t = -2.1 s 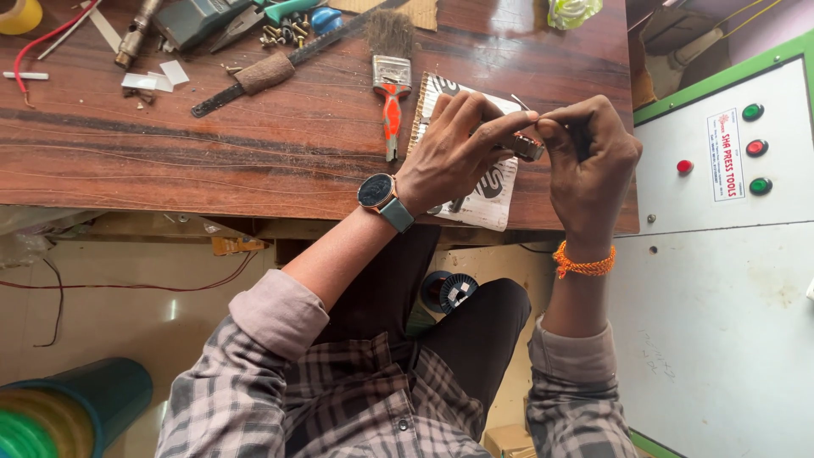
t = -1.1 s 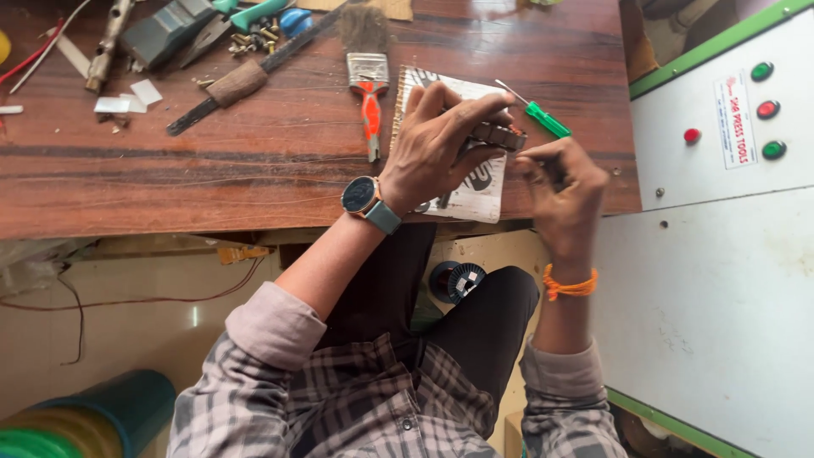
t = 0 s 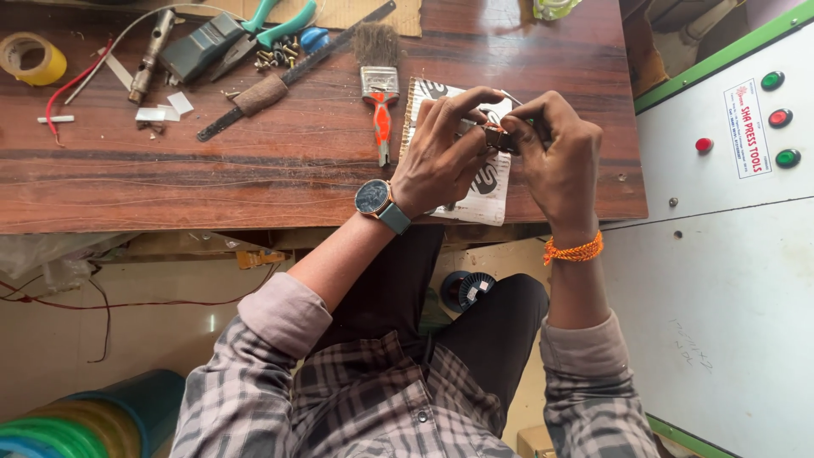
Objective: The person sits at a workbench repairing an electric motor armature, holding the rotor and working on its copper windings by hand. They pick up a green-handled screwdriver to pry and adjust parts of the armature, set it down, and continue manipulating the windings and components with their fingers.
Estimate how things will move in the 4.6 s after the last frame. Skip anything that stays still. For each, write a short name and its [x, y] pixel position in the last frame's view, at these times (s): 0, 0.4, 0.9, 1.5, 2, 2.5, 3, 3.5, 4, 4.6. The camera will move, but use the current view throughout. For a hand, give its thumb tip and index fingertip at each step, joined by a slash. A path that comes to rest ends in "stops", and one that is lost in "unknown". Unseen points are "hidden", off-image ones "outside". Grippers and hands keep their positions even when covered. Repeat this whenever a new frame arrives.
left hand: [490, 154]/[479, 150] [503, 166]/[508, 126] [490, 162]/[507, 156] [484, 162]/[463, 160] [489, 165]/[479, 150] [487, 166]/[492, 136] [474, 171]/[503, 172] [475, 167]/[469, 166] [476, 161]/[462, 163] [490, 167]/[482, 153]
right hand: [504, 115]/[511, 115] [524, 120]/[528, 120] [502, 170]/[503, 169] [511, 156]/[516, 158] [504, 104]/[511, 104] [519, 154]/[523, 155] [487, 174]/[488, 176] [517, 175]/[519, 170] [498, 161]/[507, 161] [502, 98]/[510, 103]

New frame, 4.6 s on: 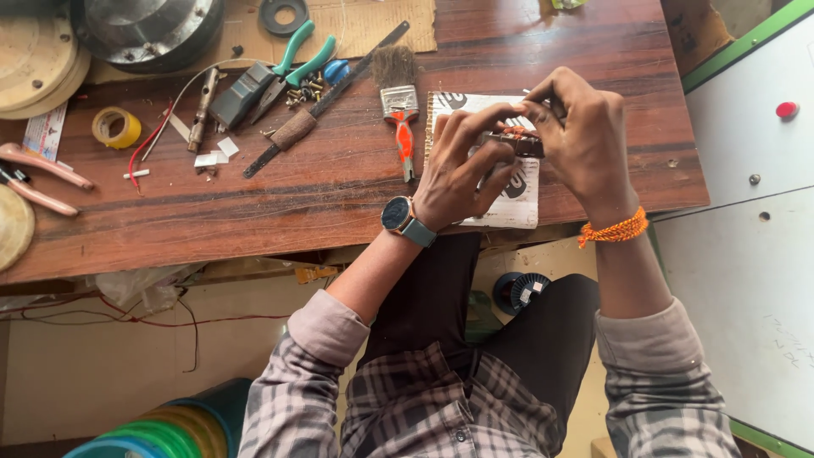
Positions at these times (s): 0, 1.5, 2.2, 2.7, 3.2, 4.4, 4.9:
left hand: [519, 169]/[507, 156] [511, 162]/[499, 158] [528, 167]/[515, 144] [530, 165]/[515, 137] [509, 157]/[536, 165] [520, 159]/[498, 158] [530, 167]/[521, 135]
right hand: [524, 97]/[533, 102] [546, 168]/[558, 176] [533, 95]/[538, 95] [551, 149]/[562, 149] [535, 165]/[537, 164] [529, 110]/[534, 112] [539, 105]/[543, 102]

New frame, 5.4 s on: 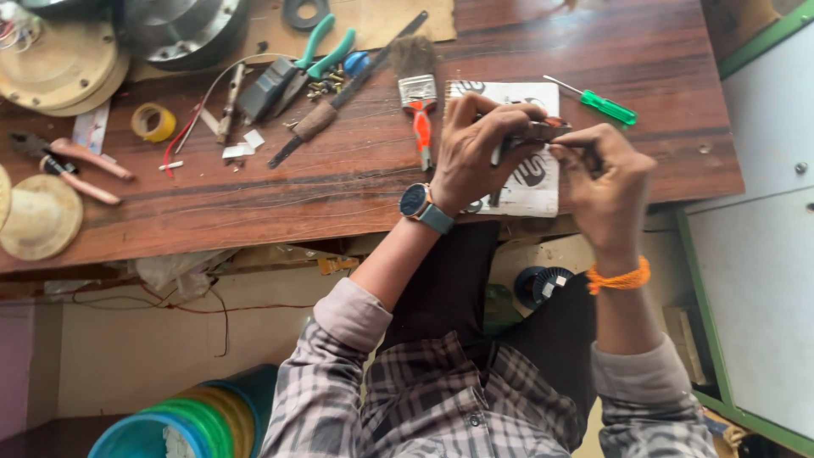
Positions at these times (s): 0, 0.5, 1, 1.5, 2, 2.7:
left hand: [539, 151]/[528, 122] [535, 148]/[524, 127] [539, 150]/[529, 124] [529, 154]/[512, 155] [525, 147]/[515, 147] [549, 153]/[537, 117]
right hand: [555, 142]/[563, 141] [547, 150]/[554, 150] [529, 172]/[530, 172] [547, 175]/[555, 172] [540, 99]/[547, 98] [576, 139]/[586, 138]

